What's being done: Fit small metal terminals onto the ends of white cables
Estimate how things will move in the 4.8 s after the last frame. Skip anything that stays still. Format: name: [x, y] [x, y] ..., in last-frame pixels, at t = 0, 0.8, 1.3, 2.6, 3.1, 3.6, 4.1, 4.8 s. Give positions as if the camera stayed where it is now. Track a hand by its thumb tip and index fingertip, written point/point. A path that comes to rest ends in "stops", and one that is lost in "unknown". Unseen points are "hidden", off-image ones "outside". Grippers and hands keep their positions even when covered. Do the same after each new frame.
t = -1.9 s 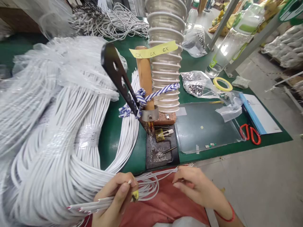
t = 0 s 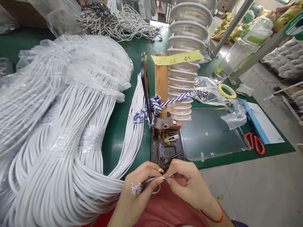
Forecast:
small metal terminal with green board: [165, 177] [162, 170] [163, 171] [162, 165] stops
left hand: [161, 176]/[163, 183] [156, 173]/[161, 181] [155, 172]/[158, 181] [155, 169]/[160, 175] [154, 169]/[158, 175] [157, 169]/[162, 176] [155, 168]/[157, 183] [155, 168]/[158, 180]
right hand: [169, 178]/[164, 186] [167, 171]/[162, 171] [169, 172]/[170, 165] [167, 166]/[168, 173] [164, 170]/[169, 169] [166, 164]/[166, 170] [173, 163]/[177, 165] [167, 166]/[168, 172]

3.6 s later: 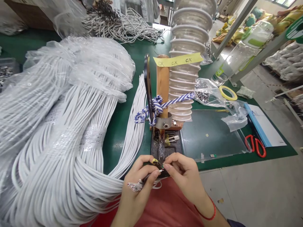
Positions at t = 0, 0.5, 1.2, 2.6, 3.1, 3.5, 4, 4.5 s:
small bunch of white cables: [141, 183] [142, 184] [140, 183] [151, 200] [166, 211] outside outside outside
small metal terminal with green board: [161, 169] [162, 166] [161, 167] [199, 192] hidden hidden hidden hidden
left hand: [156, 169]/[161, 176] [155, 169]/[157, 184] [154, 169]/[158, 181] [165, 185]/[172, 202] [187, 206]/[186, 214] outside outside [178, 226]/outside
right hand: [166, 165]/[166, 171] [173, 164]/[176, 166] [166, 167]/[167, 173] [200, 192]/[200, 199] [190, 215]/[186, 221] outside outside outside

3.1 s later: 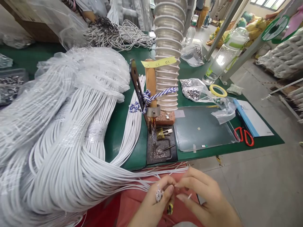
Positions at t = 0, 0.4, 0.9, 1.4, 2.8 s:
small bunch of white cables: [160, 192] [166, 226] [162, 226] [153, 219] [136, 174]
left hand: [178, 186]/[178, 196] [186, 220]/[189, 226] [175, 218]/outside [170, 203]/[165, 224] [151, 165]/[155, 168]
right hand: [179, 191]/[174, 194] [174, 215]/[177, 225] [182, 214]/[176, 222] [170, 205]/[170, 208] [201, 139]/[206, 144]

